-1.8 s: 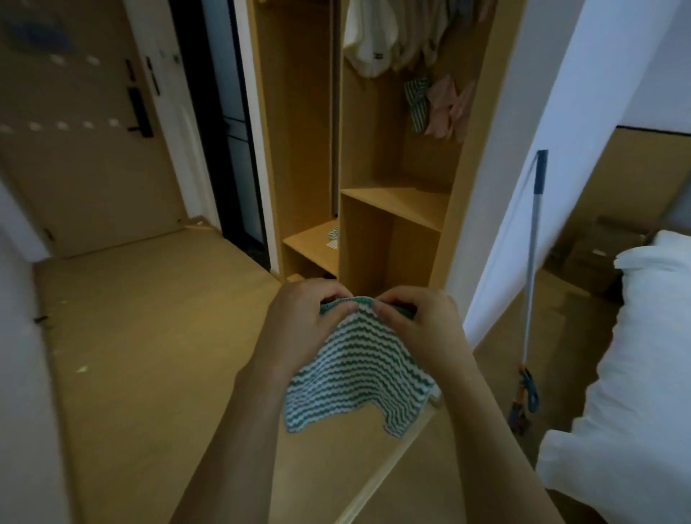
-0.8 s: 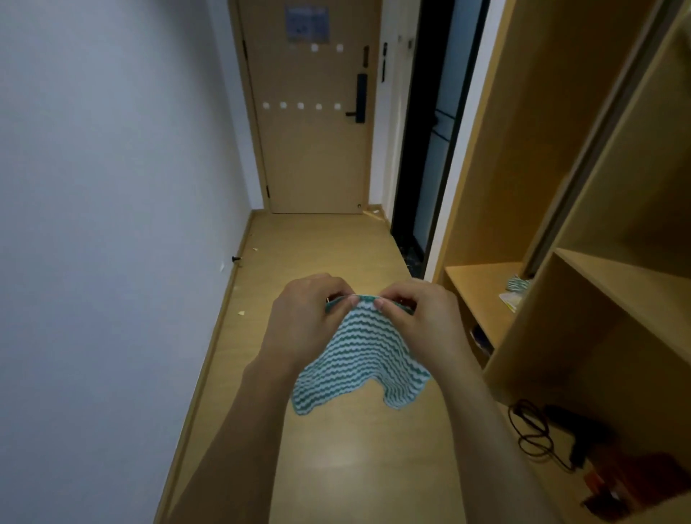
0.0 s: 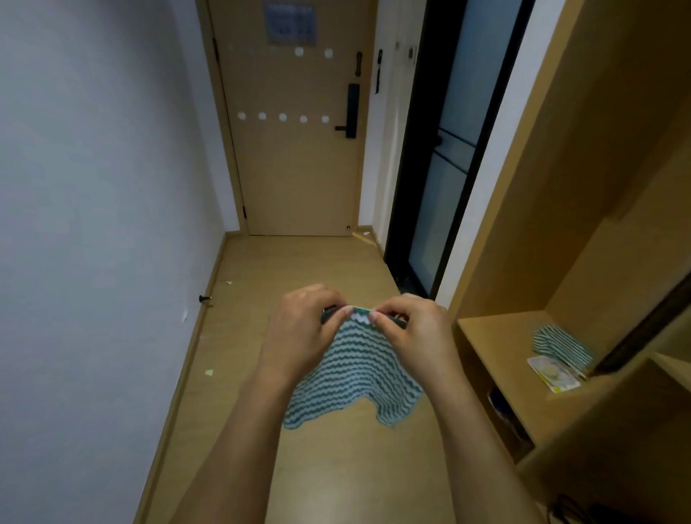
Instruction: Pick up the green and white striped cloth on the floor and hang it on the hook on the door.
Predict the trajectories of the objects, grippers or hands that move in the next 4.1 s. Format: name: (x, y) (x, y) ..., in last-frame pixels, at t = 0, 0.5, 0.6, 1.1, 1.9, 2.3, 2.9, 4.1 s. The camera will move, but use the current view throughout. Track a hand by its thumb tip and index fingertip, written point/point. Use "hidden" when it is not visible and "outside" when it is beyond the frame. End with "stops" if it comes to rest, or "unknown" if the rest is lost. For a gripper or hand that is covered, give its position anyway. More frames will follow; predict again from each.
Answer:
green and white striped cloth: (356, 365) (335, 258) (337, 244) (348, 184) (333, 149) (333, 146) (338, 123) (325, 121)
left hand: (352, 304)/(348, 308) (333, 222)/(332, 224) (333, 211)/(332, 215) (342, 166)/(341, 169) (332, 131)/(331, 134) (331, 128)/(331, 131) (334, 113)/(334, 116) (320, 111)/(320, 113)
right hand: (371, 313)/(369, 316) (349, 225)/(347, 228) (348, 213)/(346, 216) (354, 168)/(352, 169) (340, 136)/(339, 136) (339, 130)/(338, 131) (341, 114)/(341, 116) (332, 113)/(332, 115)

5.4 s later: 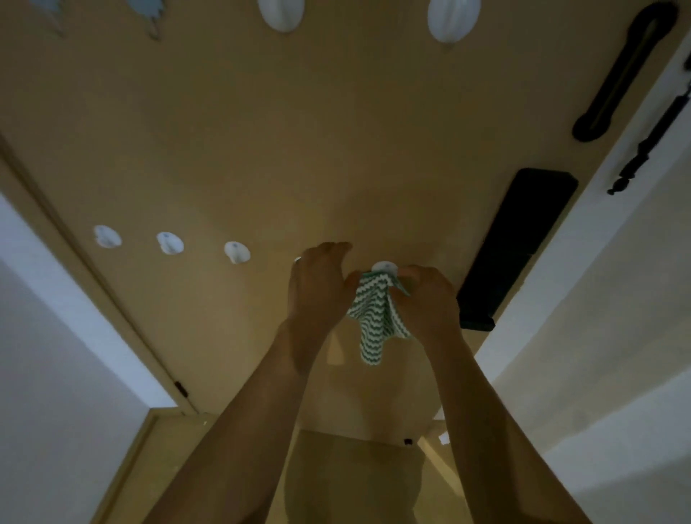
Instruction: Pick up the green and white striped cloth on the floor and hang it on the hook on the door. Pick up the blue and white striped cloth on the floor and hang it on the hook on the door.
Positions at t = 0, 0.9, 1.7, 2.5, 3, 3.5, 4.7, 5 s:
green and white striped cloth: (376, 310) (435, 366) hidden hidden hidden hidden hidden hidden
left hand: (356, 270)/(347, 243) (268, 472)/(206, 435) unknown
right hand: (395, 283)/(393, 274) (311, 448)/(302, 385) unknown

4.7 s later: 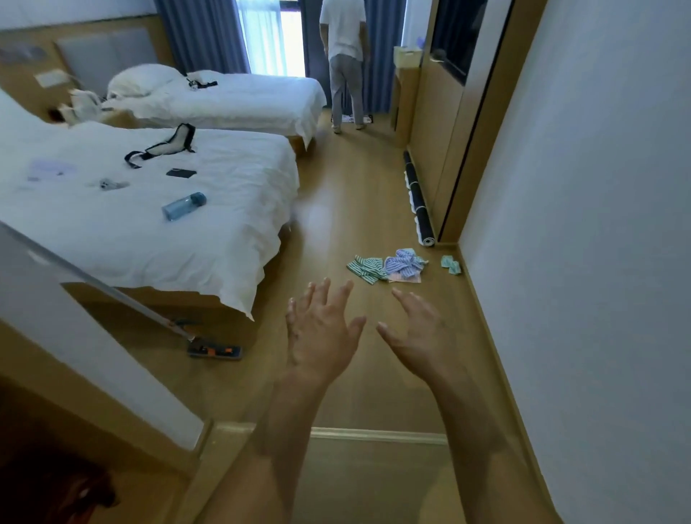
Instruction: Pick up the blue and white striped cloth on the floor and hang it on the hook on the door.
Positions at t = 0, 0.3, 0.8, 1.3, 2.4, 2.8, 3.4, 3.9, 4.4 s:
blue and white striped cloth: (399, 265) (399, 265) (399, 265) (399, 265) (399, 265) (399, 265) (395, 257) (399, 223) (423, 176)
left hand: (362, 310)/(348, 273) (384, 262)/(373, 235) (388, 183)/(385, 169) (381, 163)/(380, 151) (393, 217)/(392, 215) (387, 256)/(386, 254) (389, 252)/(390, 249) (398, 212)/(401, 211) (422, 155)/(425, 153)
right hand: (379, 320)/(395, 285) (397, 273)/(412, 249) (396, 193)/(408, 179) (389, 174)/(398, 168) (410, 217)/(412, 219) (399, 247)/(400, 247) (399, 247)/(400, 244) (402, 217)/(402, 217) (428, 156)/(428, 160)

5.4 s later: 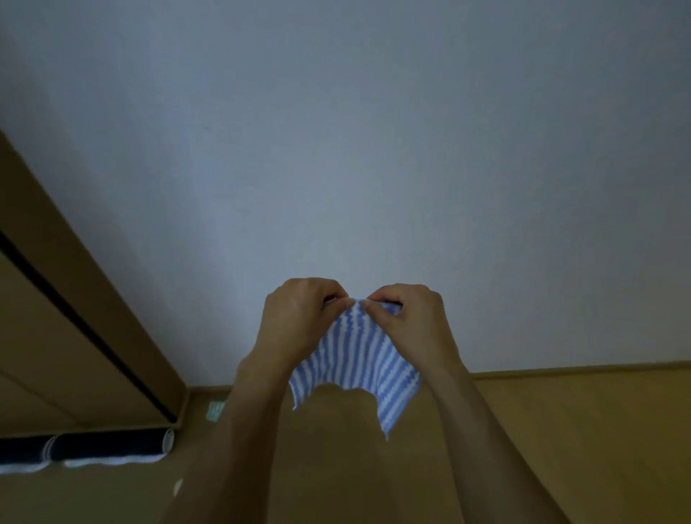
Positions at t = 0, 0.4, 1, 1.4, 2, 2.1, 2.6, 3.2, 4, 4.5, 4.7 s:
blue and white striped cloth: (355, 354) (538, 364) outside outside outside outside outside outside outside outside outside
left hand: (349, 295)/(344, 302) (512, 299)/(506, 306) outside outside outside outside outside outside outside outside outside
right hand: (365, 302)/(365, 311) (535, 309)/(530, 318) outside outside outside outside outside outside outside outside outside

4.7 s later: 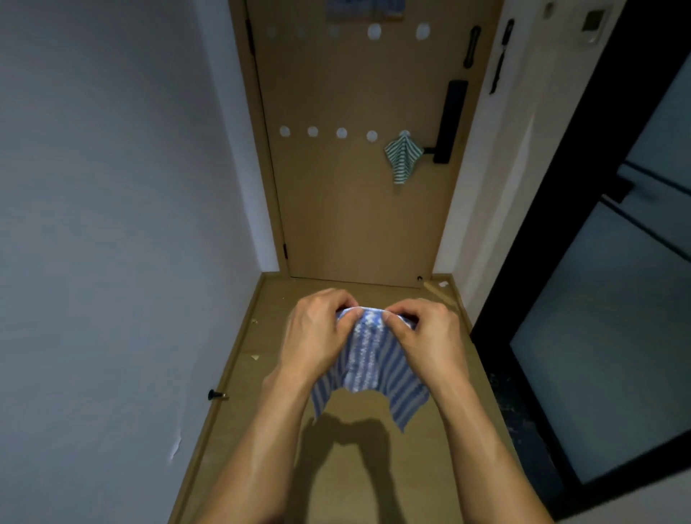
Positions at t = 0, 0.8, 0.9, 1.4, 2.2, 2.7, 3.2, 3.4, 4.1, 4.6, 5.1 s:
blue and white striped cloth: (369, 359) (396, 213) (397, 210) (393, 181) (376, 166) (373, 164) (373, 163) (370, 162) (370, 162) (370, 162) hidden
left hand: (358, 309)/(356, 314) (393, 167)/(390, 173) (394, 162)/(391, 169) (392, 139)/(390, 144) (370, 131)/(370, 134) (364, 134)/(362, 141) (363, 138)/(361, 136) (364, 132)/(360, 129) (356, 142)/(343, 138) (322, 164)/(304, 160) (307, 234)/(281, 236)
right hand: (387, 315)/(384, 317) (406, 176)/(405, 179) (407, 171)/(405, 174) (404, 143)/(404, 149) (383, 132)/(387, 140) (380, 136)/(380, 141) (381, 139)/(381, 139) (379, 134)/(378, 133) (363, 139)/(360, 130) (328, 161)/(317, 150) (313, 227)/(289, 217)

